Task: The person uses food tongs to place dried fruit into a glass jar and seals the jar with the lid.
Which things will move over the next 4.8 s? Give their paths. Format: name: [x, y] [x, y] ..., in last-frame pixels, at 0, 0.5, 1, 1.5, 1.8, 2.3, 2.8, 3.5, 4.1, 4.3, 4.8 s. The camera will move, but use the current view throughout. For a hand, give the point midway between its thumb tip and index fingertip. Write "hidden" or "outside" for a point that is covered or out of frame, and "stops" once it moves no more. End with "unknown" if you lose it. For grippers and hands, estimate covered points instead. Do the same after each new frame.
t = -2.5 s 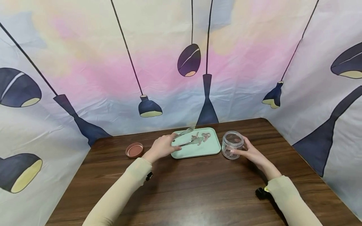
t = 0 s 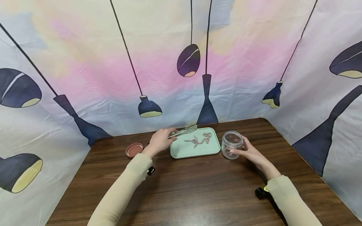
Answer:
metal food tongs: [180, 132] [180, 133] [176, 136] [179, 140] [179, 140] [177, 142] [177, 143] [174, 138] [169, 123] [165, 117] [163, 115]
pink dried fruit strip: [189, 141] [189, 141] hidden hidden hidden hidden [189, 139] [189, 134] [184, 117] [180, 109] [178, 104]
left hand: [173, 135] [172, 136] [169, 139] [172, 142] [172, 144] [170, 145] [170, 146] [167, 141] [162, 128] [157, 122] [155, 119]

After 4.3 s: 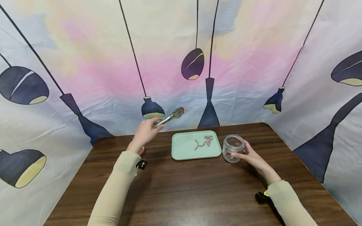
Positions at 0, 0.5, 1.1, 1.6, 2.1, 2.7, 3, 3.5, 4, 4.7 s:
metal food tongs: [168, 119] [166, 116] [184, 116] [203, 120] [214, 126] [216, 135] [217, 137] [219, 138] [218, 137] [213, 136]
pink dried fruit strip: [185, 110] [184, 105] [202, 104] [222, 107] [235, 117] [236, 130] [237, 133] [239, 135] hidden hidden
left hand: [160, 123] [159, 120] [176, 121] [195, 125] [206, 131] [207, 140] [208, 141] [210, 141] [209, 141] [204, 139]

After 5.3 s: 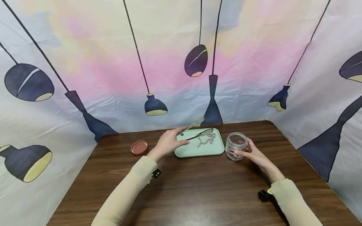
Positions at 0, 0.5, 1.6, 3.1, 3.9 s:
metal food tongs: [193, 132] [191, 132] [191, 139] [180, 147] [181, 147]
left hand: [184, 135] [182, 135] [183, 142] [172, 150] [173, 150]

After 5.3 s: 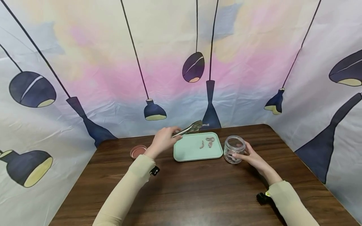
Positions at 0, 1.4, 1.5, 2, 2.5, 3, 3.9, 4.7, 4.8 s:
metal food tongs: [186, 131] [214, 133] [215, 134] [219, 137] [222, 137] [220, 136] [206, 130] [195, 136] [194, 136]
pink dried fruit strip: [205, 125] [234, 133] [235, 134] [239, 138] [240, 139] hidden hidden hidden hidden
left hand: [178, 134] [205, 137] [207, 138] [210, 140] [213, 140] [212, 139] [197, 133] [189, 138] [188, 140]

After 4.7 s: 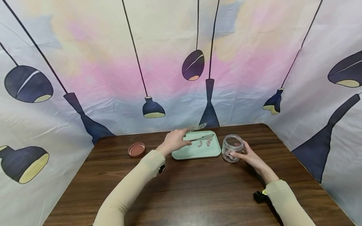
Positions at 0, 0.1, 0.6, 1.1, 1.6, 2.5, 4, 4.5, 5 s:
metal food tongs: [194, 134] [193, 135] [191, 140] [190, 144] [190, 145] [188, 142] [184, 126] [186, 118] [198, 120]
pink dried fruit strip: [200, 144] [200, 144] [200, 144] [200, 144] [200, 144] [200, 141] [201, 121] [204, 112] [217, 114]
left hand: [187, 137] [186, 138] [184, 143] [183, 147] [183, 147] [181, 146] [178, 130] [180, 122] [192, 124]

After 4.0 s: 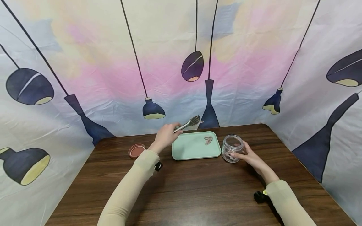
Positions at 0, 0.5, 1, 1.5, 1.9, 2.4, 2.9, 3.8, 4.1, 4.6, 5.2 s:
metal food tongs: [184, 126] [186, 119] [198, 121] [211, 124] [215, 132] [216, 137] [217, 139] [210, 139] [201, 140] [184, 142] [185, 142]
pink dried fruit strip: [201, 122] [204, 112] [216, 114] [229, 120] [234, 128] [236, 135] [237, 137] hidden hidden hidden hidden
left hand: [178, 130] [180, 123] [192, 125] [203, 130] [208, 136] [209, 141] [210, 144] [202, 144] [193, 143] [175, 145] [176, 146]

